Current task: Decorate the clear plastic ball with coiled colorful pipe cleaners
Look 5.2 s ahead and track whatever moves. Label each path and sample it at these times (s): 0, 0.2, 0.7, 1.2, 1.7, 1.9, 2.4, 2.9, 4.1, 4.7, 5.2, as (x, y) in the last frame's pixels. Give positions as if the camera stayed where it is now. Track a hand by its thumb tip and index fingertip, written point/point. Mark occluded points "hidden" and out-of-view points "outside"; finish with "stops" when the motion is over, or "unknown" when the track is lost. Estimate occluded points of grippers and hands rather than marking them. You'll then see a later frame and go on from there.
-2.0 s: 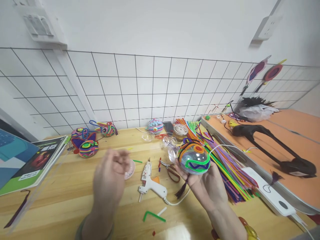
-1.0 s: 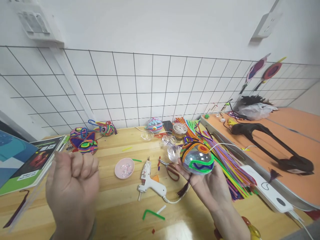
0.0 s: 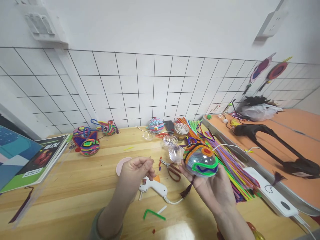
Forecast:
clear plastic ball decorated with pipe cleaners: (201, 161) (200, 161) (199, 161) (197, 161) (192, 166) (192, 165) (179, 170) (186, 174) (166, 181) (147, 163) (141, 157)
orange pipe cleaner: hidden hidden hidden hidden hidden hidden hidden hidden (200, 178) (168, 145) (160, 139)
left hand: (155, 160)/(153, 168) (152, 156)/(156, 164) (162, 164)/(158, 171) (163, 170)/(163, 168) (163, 172)/(165, 175) (169, 178)/(167, 170) (176, 182)/(164, 173) (171, 188)/(162, 174) (170, 186)/(164, 158) (144, 159)/(143, 146) (139, 152)/(136, 142)
right hand: (209, 157)/(199, 147) (209, 157)/(198, 147) (207, 158)/(196, 149) (206, 158)/(195, 153) (203, 160)/(192, 153) (202, 159)/(188, 154) (187, 163)/(174, 162) (200, 167)/(189, 162) (175, 187)/(173, 164) (188, 171)/(179, 159) (169, 172)/(168, 169)

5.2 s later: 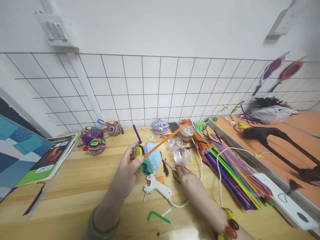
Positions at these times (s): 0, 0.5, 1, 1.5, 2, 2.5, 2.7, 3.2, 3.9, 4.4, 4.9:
clear plastic ball decorated with pipe cleaners: (146, 158) (146, 156) (149, 158) (150, 159) (157, 165) (158, 165) (159, 165) (161, 168) (162, 167) (158, 165) (166, 170)
red-handled scissors: (174, 170) (184, 177) (183, 181) (180, 188) (177, 185) (177, 185) (177, 186) (176, 184) (176, 185) (187, 181) (183, 184)
orange pipe cleaner: (166, 140) (165, 139) (168, 140) (169, 143) (177, 151) (182, 151) (183, 152) (188, 157) (195, 167) (190, 169) (186, 171)
short red pipe cleaner piece: hidden (180, 156) (169, 178) (153, 211) stops
left hand: (145, 153)/(141, 143) (147, 151)/(140, 142) (150, 157)/(146, 146) (152, 158)/(146, 147) (161, 164)/(153, 149) (163, 165)/(155, 148) (164, 165)/(155, 148) (165, 169)/(157, 151) (165, 168)/(157, 153) (161, 163)/(155, 151) (170, 170)/(166, 155)
right hand: (173, 174)/(173, 170) (179, 180)/(177, 171) (182, 183)/(181, 171) (180, 190)/(175, 180) (177, 185)/(175, 173) (178, 185)/(175, 172) (177, 185)/(175, 172) (178, 180)/(175, 171) (176, 178)/(175, 177) (182, 180)/(181, 175) (184, 183)/(186, 189)

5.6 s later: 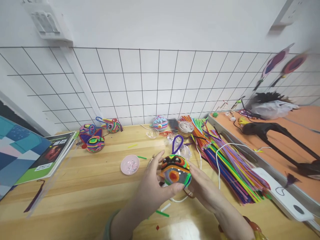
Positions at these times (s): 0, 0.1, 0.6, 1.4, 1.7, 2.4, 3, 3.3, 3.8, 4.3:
clear plastic ball decorated with pipe cleaners: (175, 173) (179, 171) (187, 167) (187, 174) (188, 176) (190, 194) (184, 191) (174, 198) (170, 211) (129, 180)
left hand: (180, 185)/(164, 152) (180, 184)/(163, 153) (177, 180)/(171, 158) (181, 184)/(176, 161) (178, 186)/(178, 161) (175, 206)/(178, 172) (169, 196)/(174, 168) (160, 187)/(173, 183) (162, 190)/(171, 187) (116, 174)/(122, 170)
right hand: (187, 166)/(177, 160) (190, 164)/(180, 165) (193, 163)/(177, 165) (187, 170)/(176, 171) (191, 168)/(180, 169) (205, 178)/(180, 170) (201, 185)/(183, 166) (195, 188)/(181, 170) (179, 175)/(179, 190) (187, 178)/(177, 175)

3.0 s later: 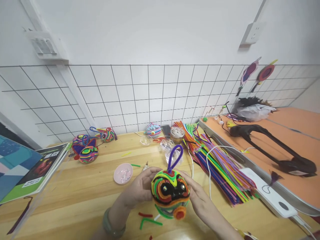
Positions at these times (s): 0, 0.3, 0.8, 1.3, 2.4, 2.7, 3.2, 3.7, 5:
clear plastic ball decorated with pipe cleaners: (170, 194) (161, 201) (158, 216) (120, 188) (99, 171) (106, 174) (120, 183) (128, 185) (132, 181)
left hand: (156, 199)/(162, 172) (148, 192)/(160, 187) (152, 196)/(160, 192) (107, 183)/(113, 178) (83, 177)/(92, 165) (91, 178)/(101, 167) (104, 186)/(109, 176) (117, 181)/(124, 170) (120, 183)/(125, 172)
right hand: (185, 186)/(171, 170) (181, 190)/(169, 175) (164, 178)/(166, 194) (175, 182)/(167, 180) (175, 182)/(181, 194) (173, 182)/(177, 193) (172, 182)/(174, 193) (185, 167)/(182, 170) (186, 154)/(186, 149)

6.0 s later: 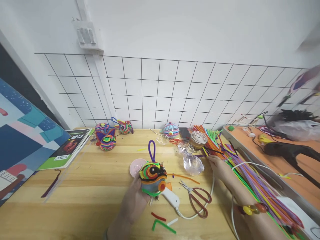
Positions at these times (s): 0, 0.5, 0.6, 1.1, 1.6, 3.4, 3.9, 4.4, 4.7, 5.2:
clear plastic ball decorated with pipe cleaners: (153, 179) (153, 177) (153, 178) (151, 176) (151, 175) (159, 182) (160, 184) (162, 184) (163, 185) (164, 187)
yellow pipe cleaner: (206, 153) (224, 150) (237, 154) (243, 162) (226, 162) stops
pink pipe cleaner: hidden hidden (219, 188) (219, 188) (217, 179) (173, 197) (175, 197) (171, 196) (168, 195) (167, 194)
left hand: (142, 177)/(148, 167) (143, 176)/(147, 161) (143, 176)/(148, 162) (140, 173)/(149, 166) (140, 174)/(148, 166) (157, 188)/(153, 167) (159, 191)/(156, 169) (161, 192)/(158, 171) (161, 192)/(159, 172) (160, 192)/(160, 173)
right hand: (205, 161)/(204, 157) (224, 168)/(220, 167) (231, 166)/(232, 162) (243, 169)/(242, 165) (213, 184)/(213, 180) unknown

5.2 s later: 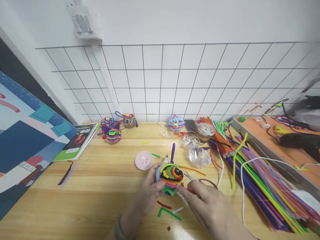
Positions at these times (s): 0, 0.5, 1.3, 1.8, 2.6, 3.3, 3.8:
clear plastic ball decorated with pipe cleaners: (170, 178) (169, 179) (168, 178) (173, 182) (173, 183) (171, 184) (172, 185)
pink pipe cleaner: (173, 185) (173, 186) (173, 194) (173, 188) (175, 186) (172, 186) (171, 186)
left hand: (165, 183)/(165, 165) (166, 183)/(164, 165) (164, 178)/(163, 166) (164, 178)/(167, 167) (170, 181)/(168, 169) (162, 176)/(167, 168) (161, 176)/(168, 168)
right hand: (190, 194)/(177, 186) (191, 195)/(179, 188) (185, 207)/(174, 195) (186, 199)/(177, 193) (184, 193)/(177, 192) (194, 198)/(186, 195) (195, 197)/(183, 194)

